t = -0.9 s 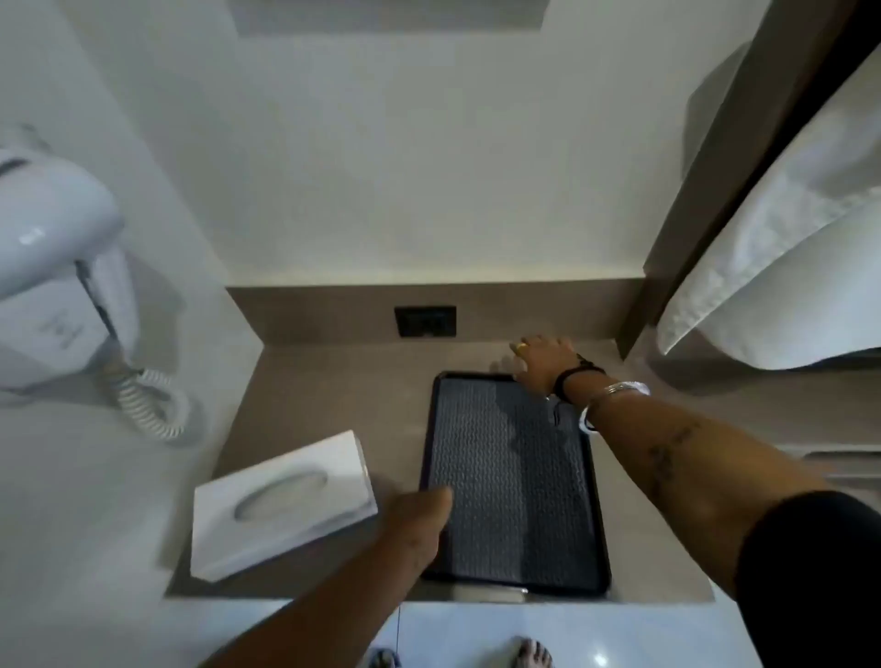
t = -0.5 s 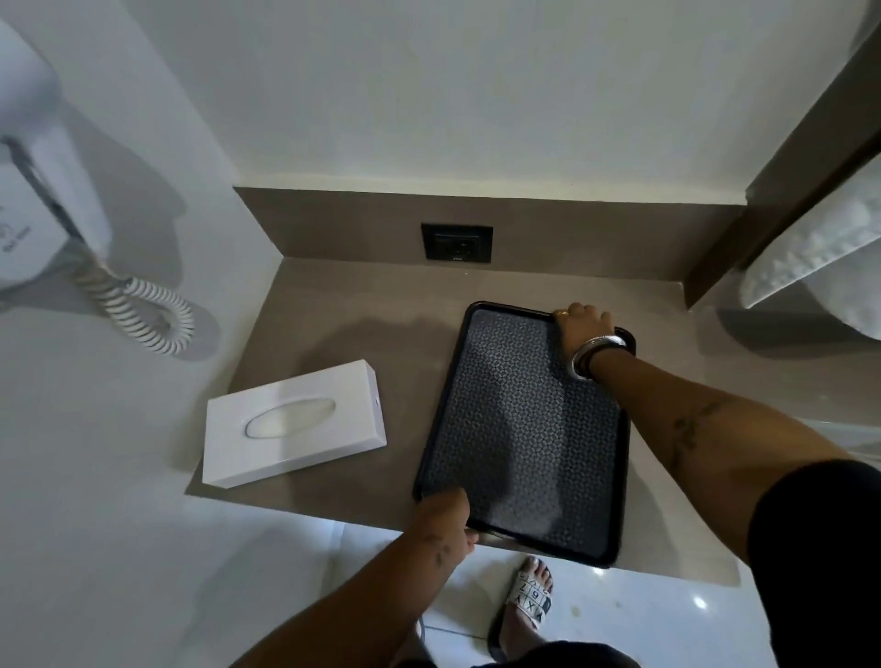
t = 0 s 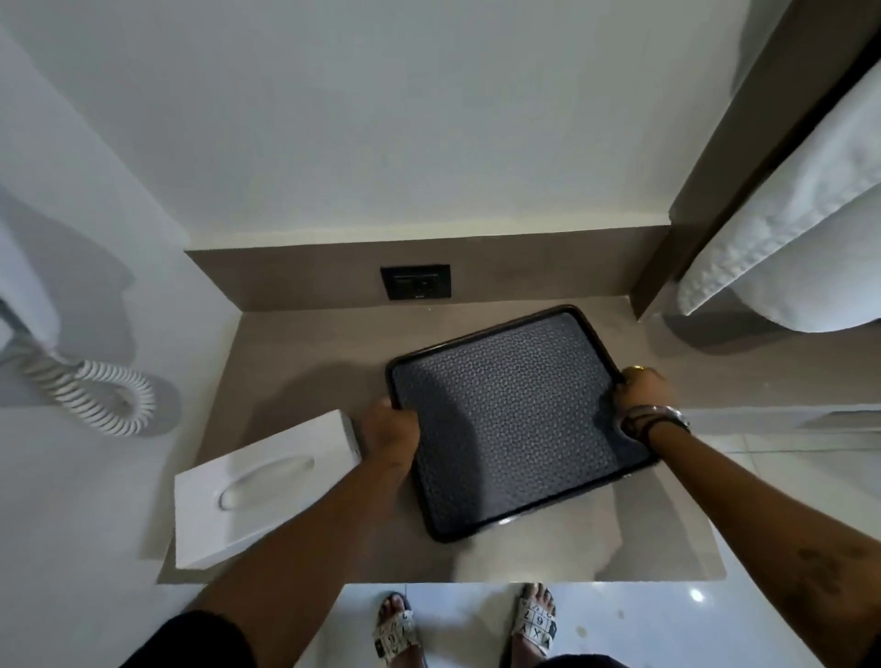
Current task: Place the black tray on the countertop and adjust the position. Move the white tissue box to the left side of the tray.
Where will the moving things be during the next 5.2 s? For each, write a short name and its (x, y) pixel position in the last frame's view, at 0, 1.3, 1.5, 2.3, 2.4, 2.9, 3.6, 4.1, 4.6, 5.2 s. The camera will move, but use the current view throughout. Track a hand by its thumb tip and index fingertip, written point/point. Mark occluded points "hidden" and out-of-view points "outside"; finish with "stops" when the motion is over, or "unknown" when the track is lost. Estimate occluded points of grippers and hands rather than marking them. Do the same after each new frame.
black rectangular tray: (513, 417) (486, 423) (485, 414) (472, 367) stops
white tissue box: (266, 485) (266, 485) (266, 485) (266, 485) (266, 485) (271, 480) (258, 386) (259, 375) (249, 367) (240, 357)
left hand: (407, 412)/(409, 415) (469, 526)/(441, 464) (468, 515)/(443, 454) (457, 444)/(431, 398) (460, 438)/(432, 391) (292, 529)/(274, 423) (295, 407)/(225, 364) (301, 379)/(231, 365) (299, 421)/(258, 371) (278, 403)/(246, 361)
right hand: (621, 388)/(621, 390) (492, 520)/(526, 474) (491, 507)/(523, 462) (476, 444)/(507, 407) (473, 447)/(504, 407) (384, 546)/(398, 492) (386, 537)/(396, 483) stops

